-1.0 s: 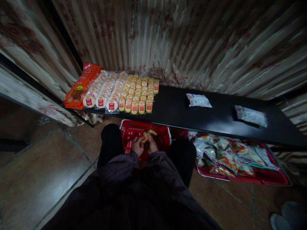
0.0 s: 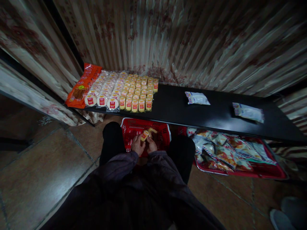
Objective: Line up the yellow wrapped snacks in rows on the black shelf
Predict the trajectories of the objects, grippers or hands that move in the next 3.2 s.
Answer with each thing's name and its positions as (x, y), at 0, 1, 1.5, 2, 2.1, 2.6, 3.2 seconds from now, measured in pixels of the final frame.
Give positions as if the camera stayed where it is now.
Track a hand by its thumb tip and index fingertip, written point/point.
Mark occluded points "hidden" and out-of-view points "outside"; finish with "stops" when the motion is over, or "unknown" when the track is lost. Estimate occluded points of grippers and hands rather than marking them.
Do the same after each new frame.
yellow wrapped snack: (144, 135) (140, 135) (141, 137) (145, 133) (146, 132) (147, 131) (154, 125)
left hand: (143, 143)/(143, 135) (139, 140)/(138, 135) (137, 140)/(141, 138) (140, 137)/(140, 132) (141, 137)/(142, 132) (143, 137)/(144, 132) (149, 130)/(151, 126)
right hand: (146, 136)/(145, 135) (145, 137)/(145, 136) (145, 137)/(145, 135) (144, 137)/(144, 136) (145, 137)/(144, 134) (147, 136)/(147, 132) (156, 131)/(155, 128)

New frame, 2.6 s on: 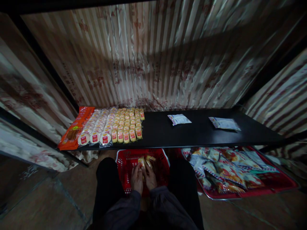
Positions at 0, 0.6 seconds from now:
yellow wrapped snack: (142, 162) (146, 153)
left hand: (139, 170)/(140, 163) (142, 160)/(144, 155)
right hand: (142, 167)/(143, 162) (149, 160)/(149, 156)

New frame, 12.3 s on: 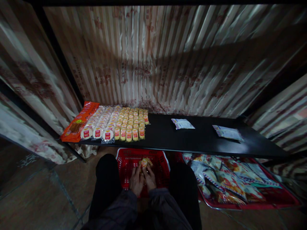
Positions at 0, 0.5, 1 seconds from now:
yellow wrapped snack: (145, 164) (146, 160) (150, 154)
left hand: (140, 174)/(140, 164) (142, 170)/(144, 163) (146, 164)/(147, 156)

